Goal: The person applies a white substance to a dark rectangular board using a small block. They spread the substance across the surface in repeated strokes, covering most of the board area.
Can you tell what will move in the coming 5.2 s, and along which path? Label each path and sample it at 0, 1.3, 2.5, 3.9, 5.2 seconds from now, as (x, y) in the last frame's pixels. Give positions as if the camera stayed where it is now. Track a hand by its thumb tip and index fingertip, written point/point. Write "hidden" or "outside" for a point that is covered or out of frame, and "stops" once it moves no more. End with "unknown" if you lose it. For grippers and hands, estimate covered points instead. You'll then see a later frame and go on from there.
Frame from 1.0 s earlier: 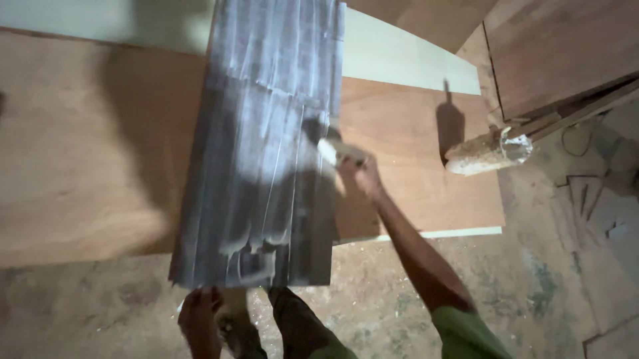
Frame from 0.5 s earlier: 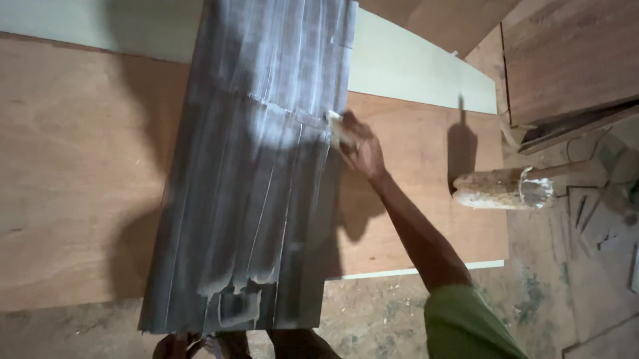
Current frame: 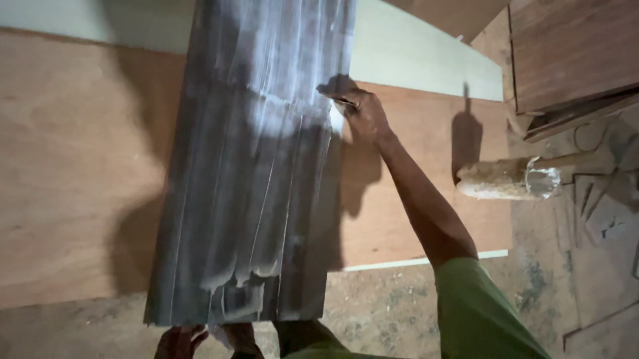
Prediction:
small spreader block: (339, 106) (323, 211) (326, 210) (309, 289) (296, 322)
left hand: (187, 325)/(185, 312) (184, 322)/(187, 321) (182, 322)/(186, 319) (183, 322)/(185, 325) (186, 320)/(189, 319)
right hand: (348, 108)/(332, 97) (344, 224)/(321, 209) (342, 236)/(331, 221) (326, 292)/(312, 289) (312, 322)/(298, 316)

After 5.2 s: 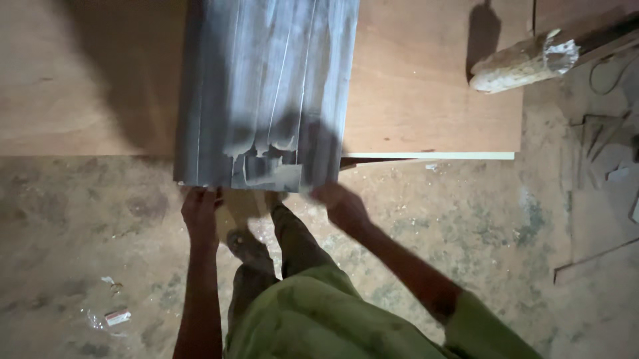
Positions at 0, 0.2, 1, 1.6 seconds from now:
small spreader block: (313, 194) (325, 177) (315, 85) (308, 180)
right hand: (329, 195)/(315, 189) (331, 170)/(325, 165) (321, 92)/(309, 80) (315, 171)/(305, 163)

